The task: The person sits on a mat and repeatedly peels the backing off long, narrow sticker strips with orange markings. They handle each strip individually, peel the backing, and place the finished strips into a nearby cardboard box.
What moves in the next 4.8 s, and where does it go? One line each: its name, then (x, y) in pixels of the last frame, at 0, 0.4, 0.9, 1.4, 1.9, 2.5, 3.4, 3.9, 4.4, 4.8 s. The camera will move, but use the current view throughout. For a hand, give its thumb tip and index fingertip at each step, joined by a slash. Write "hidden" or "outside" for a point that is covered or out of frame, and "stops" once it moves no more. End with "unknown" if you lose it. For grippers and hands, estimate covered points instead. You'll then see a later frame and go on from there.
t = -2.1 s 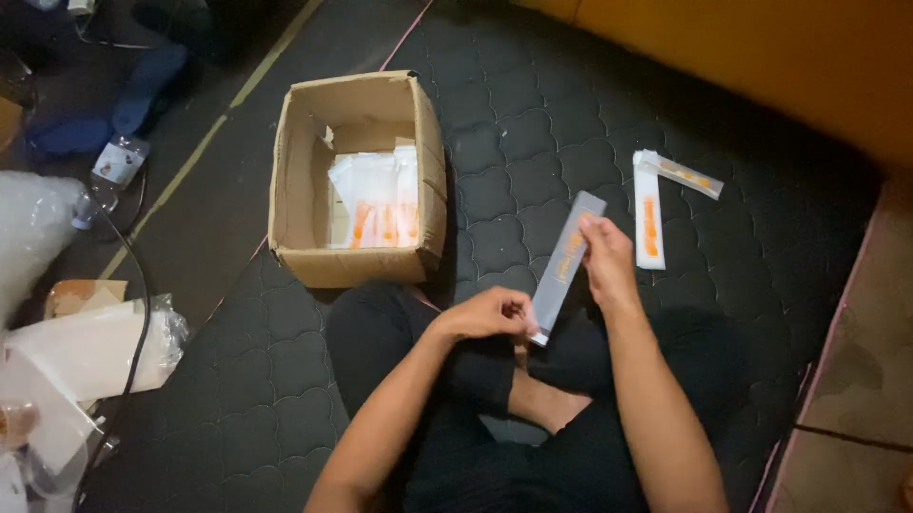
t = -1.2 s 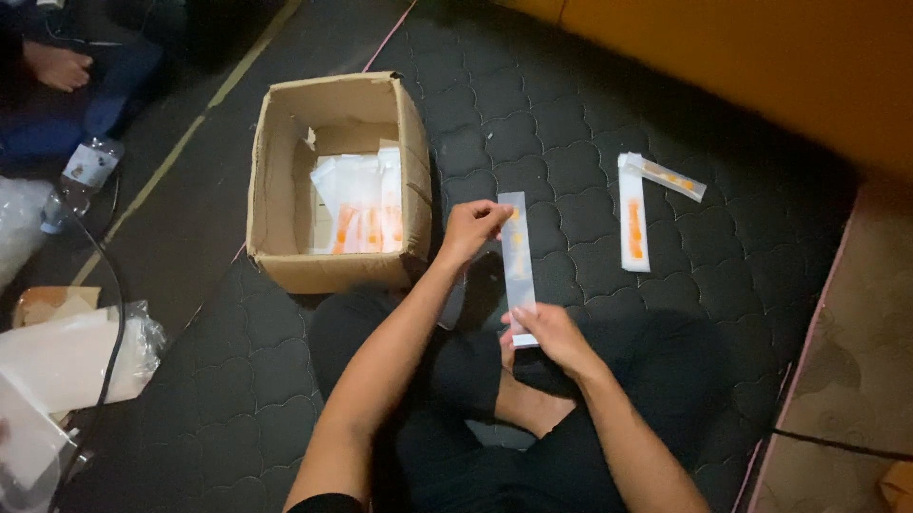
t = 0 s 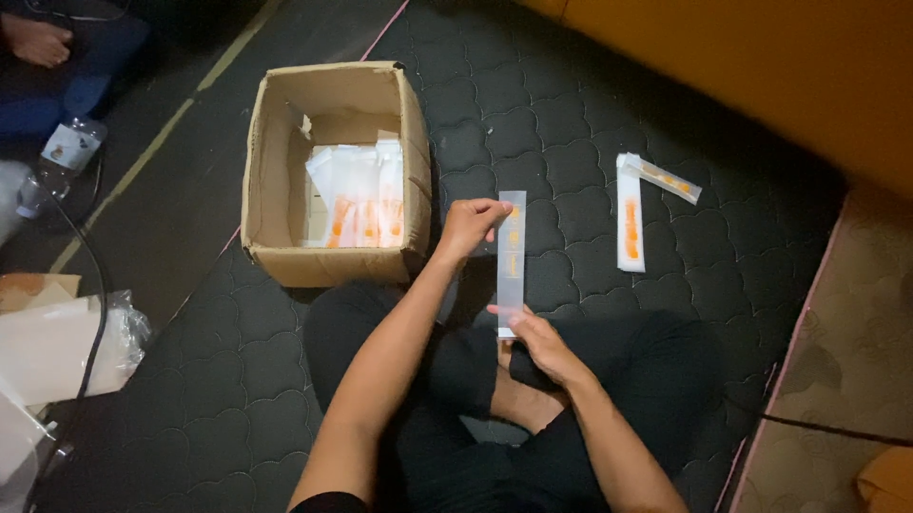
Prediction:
clear plastic strip with orange print and white end: (511, 265) (511, 259) (524, 280) (544, 272) (539, 274) (539, 277) (529, 290) (512, 260) stops
left hand: (508, 207)/(510, 211) (509, 204)/(512, 208) (505, 286)/(512, 291) (535, 336)/(543, 331) (523, 328)/(533, 328) (515, 298)/(519, 283) (543, 246)/(540, 244) (514, 208)/(511, 211) stops
right hand: (505, 323)/(487, 308) (506, 317)/(514, 296) (539, 278)/(534, 269) (543, 221)/(556, 192) (538, 224)/(538, 223) (541, 229)/(539, 225) (546, 247)/(535, 239) (512, 326)/(511, 316) stops

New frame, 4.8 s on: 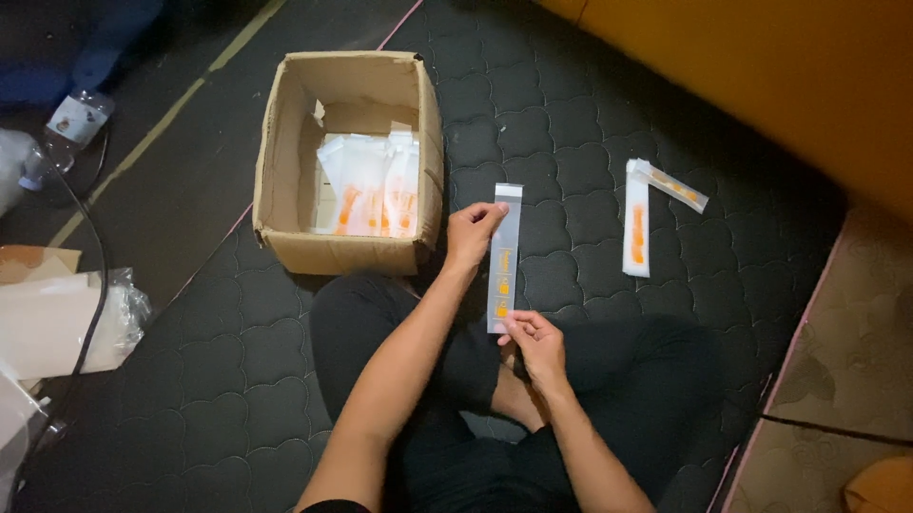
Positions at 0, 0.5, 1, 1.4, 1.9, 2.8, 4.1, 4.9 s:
clear plastic strip with orange print and white end: (504, 258) (510, 265) (631, 202) (633, 226) (636, 220) (639, 217) (639, 216) (640, 200)
left hand: (505, 211)/(505, 214) (513, 217)/(513, 217) (523, 224)/(516, 218) (522, 227)/(518, 221) (531, 228)/(530, 222) (538, 233)/(536, 225) stops
right hand: (509, 323)/(508, 313) (517, 275)/(510, 276) (634, 203)/(635, 203) (637, 241)/(649, 234) (623, 240)/(643, 229) (640, 237)/(656, 230) (647, 212)/(657, 206) (627, 206)/(662, 194)

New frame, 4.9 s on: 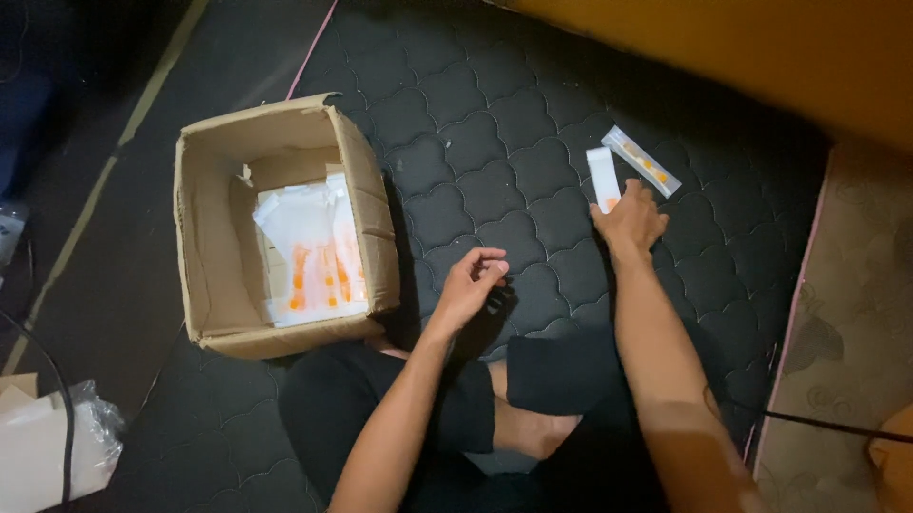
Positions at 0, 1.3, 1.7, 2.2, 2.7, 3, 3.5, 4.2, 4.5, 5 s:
clear plastic strip with orange print and white end: hidden hidden hidden (343, 207) (367, 235) (477, 265) (508, 267) (503, 267) (505, 267) (518, 257)
left hand: (504, 269)/(503, 257) (339, 200)/(341, 189) (319, 222)/(301, 214) (318, 200)/(296, 193) (295, 210)/(307, 216) (420, 278)/(417, 293) (454, 281)/(456, 293) (447, 275)/(450, 280) (449, 274)/(452, 279) (467, 290)/(470, 281)
right hand: (596, 206)/(631, 186) (382, 143)/(373, 136) (338, 223)/(360, 212) (339, 197)/(345, 193) (381, 241)/(379, 229) (550, 247)/(547, 233) (580, 253)/(584, 233) (579, 255)/(580, 239) (581, 255)/(584, 238) (570, 240)/(569, 240)

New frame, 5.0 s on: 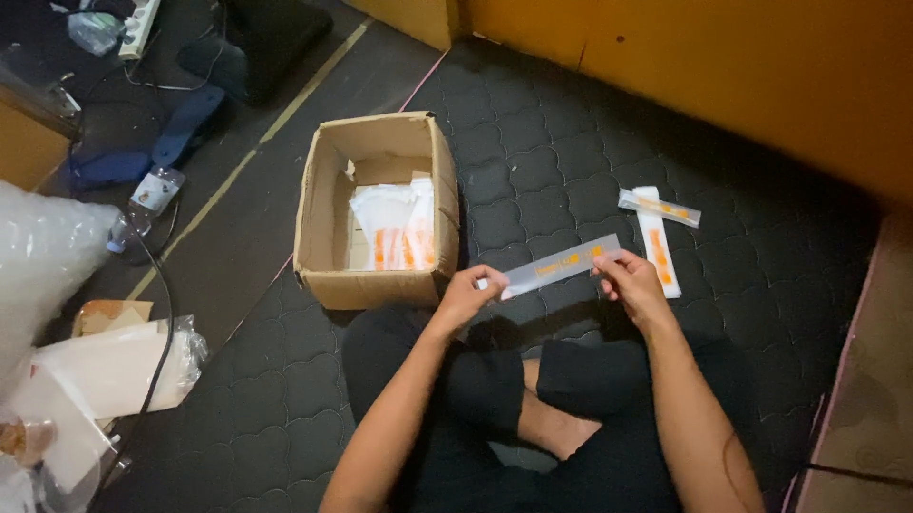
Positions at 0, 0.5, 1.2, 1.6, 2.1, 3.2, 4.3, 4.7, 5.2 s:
clear plastic strip with orange print and white end: (551, 268) (560, 294) (567, 303) (565, 288) (548, 289) (521, 298) (535, 264) (546, 269) (543, 264)
left hand: (503, 290)/(506, 283) (541, 345)/(539, 341) (557, 368)/(553, 364) (567, 337)/(544, 329) (537, 253)/(529, 238) (524, 239)/(521, 240) (481, 249)/(477, 257) (482, 279)/(481, 286) (474, 266)/(472, 284)
right hand: (599, 258)/(599, 260) (577, 243)/(578, 247) (576, 243)/(573, 245) (566, 224)/(561, 224) (552, 250)/(548, 249) (516, 333)/(521, 329) (576, 272)/(580, 275) (603, 262)/(604, 260) (595, 254)/(599, 257)

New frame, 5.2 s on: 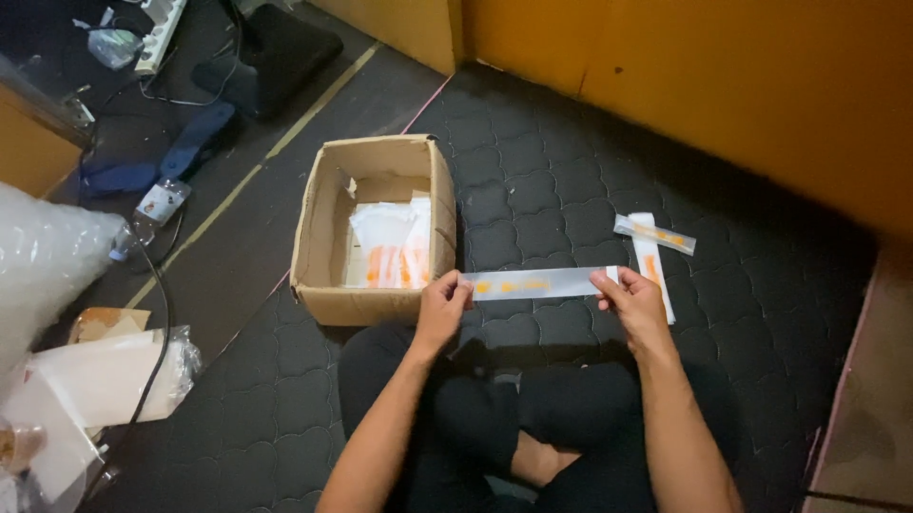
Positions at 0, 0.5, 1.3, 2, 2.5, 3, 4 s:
clear plastic strip with orange print and white end: (539, 284) (534, 280) (532, 274) (551, 321) (551, 328) (549, 328) (557, 320)
left hand: (471, 284)/(469, 301) (465, 273)/(464, 297) (466, 278)/(464, 295) (542, 402)/(542, 395) (543, 409)/(546, 399) (543, 410)/(546, 399) (546, 393)/(538, 309)
right hand: (592, 275)/(596, 278) (590, 276)/(591, 279) (582, 278)/(585, 278) (559, 268)/(562, 267) (557, 274)/(559, 273) (555, 273)/(556, 272) (562, 269)/(583, 253)

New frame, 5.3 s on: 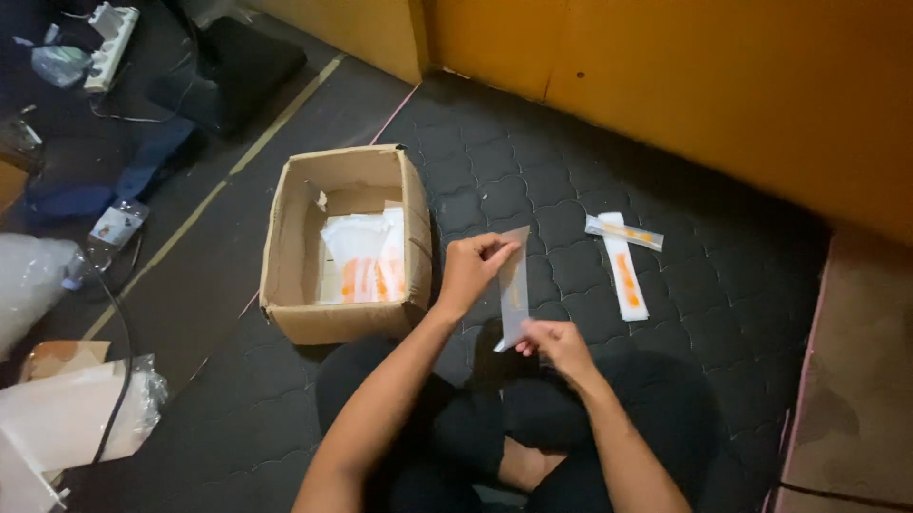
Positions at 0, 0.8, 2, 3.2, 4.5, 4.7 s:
clear plastic strip with orange print and white end: (514, 288) (500, 317) (499, 319) (527, 304) (524, 297) (528, 286)
left hand: (514, 250)/(512, 247) (504, 264)/(500, 266) (503, 264)/(498, 269) (473, 300)/(473, 299) (468, 298)/(470, 298) (469, 305)/(470, 303)
right hand: (528, 328)/(519, 341) (499, 358)/(516, 372) (498, 359)/(514, 374) (541, 306)/(538, 314) (562, 286)/(566, 315) (568, 274)/(567, 280)

